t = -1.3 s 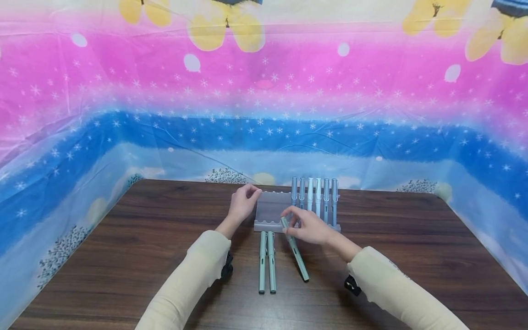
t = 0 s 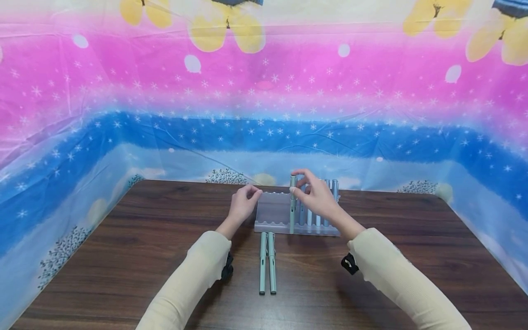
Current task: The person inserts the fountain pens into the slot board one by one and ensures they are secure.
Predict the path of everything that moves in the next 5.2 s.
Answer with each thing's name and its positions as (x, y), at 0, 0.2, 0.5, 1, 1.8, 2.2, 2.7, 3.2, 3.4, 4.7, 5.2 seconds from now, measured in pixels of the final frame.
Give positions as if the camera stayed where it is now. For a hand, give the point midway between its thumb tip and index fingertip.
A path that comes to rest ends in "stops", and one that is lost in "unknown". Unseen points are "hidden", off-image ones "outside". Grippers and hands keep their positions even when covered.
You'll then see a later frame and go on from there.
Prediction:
right hand: (284, 181) (285, 177) (286, 175) (285, 184) (281, 184) (280, 185) (281, 184) (280, 184) (280, 184) (283, 190) (282, 205)

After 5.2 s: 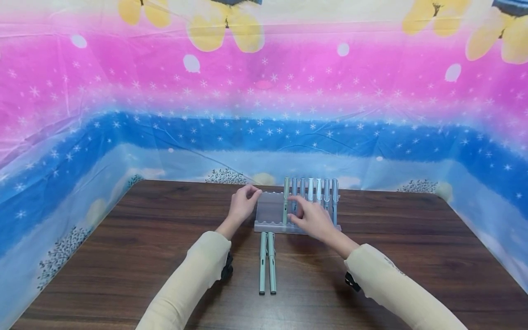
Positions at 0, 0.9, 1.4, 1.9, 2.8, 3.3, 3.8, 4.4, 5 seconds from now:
pale green fountain pen: (272, 263) (272, 263) (272, 263) (282, 264) (294, 268) (293, 263) (289, 249) (286, 222) (285, 204)
right hand: (282, 205) (272, 225) (266, 232) (267, 235) (271, 241) (271, 236) (272, 218) (276, 194) (276, 180)

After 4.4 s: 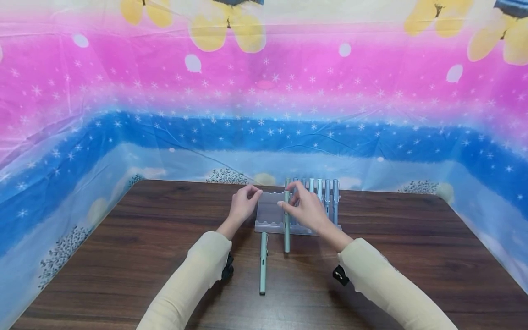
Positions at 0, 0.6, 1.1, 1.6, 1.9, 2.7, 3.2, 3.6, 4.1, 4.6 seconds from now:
pale green fountain pen: (287, 222) (285, 205) (285, 197) (284, 199) (282, 202) stops
right hand: (277, 195) (277, 180) (277, 173) (277, 178) (275, 182) stops

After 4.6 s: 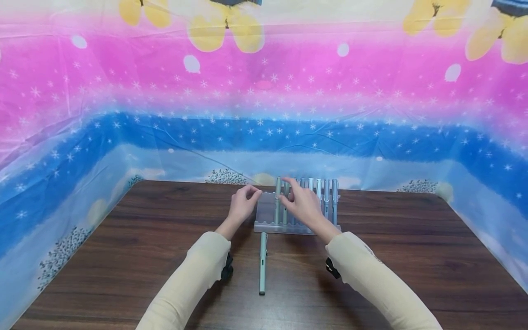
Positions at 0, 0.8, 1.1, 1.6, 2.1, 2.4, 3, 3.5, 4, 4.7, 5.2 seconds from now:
pale green fountain pen: (263, 264) (263, 264) (263, 264) (263, 264) (263, 264) (263, 264) (264, 264) (275, 263) (277, 265) (281, 266) (281, 263)
right hand: (275, 185) (276, 205) (274, 214) (269, 228) (264, 236) (263, 236) (261, 235) (261, 236) (261, 238) (261, 241) (262, 235)

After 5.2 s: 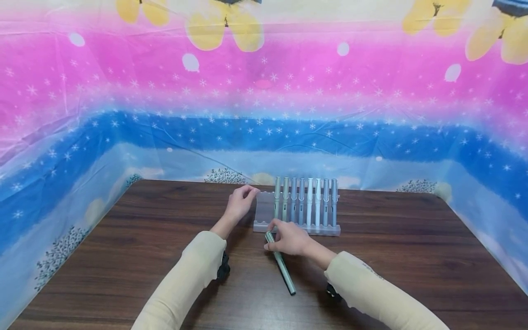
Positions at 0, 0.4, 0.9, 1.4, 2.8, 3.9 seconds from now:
pale green fountain pen: (280, 263) (280, 250) (280, 229) (279, 211) (274, 199) (270, 202)
right hand: (261, 235) (264, 219) (269, 201) (270, 185) (269, 178) (265, 184)

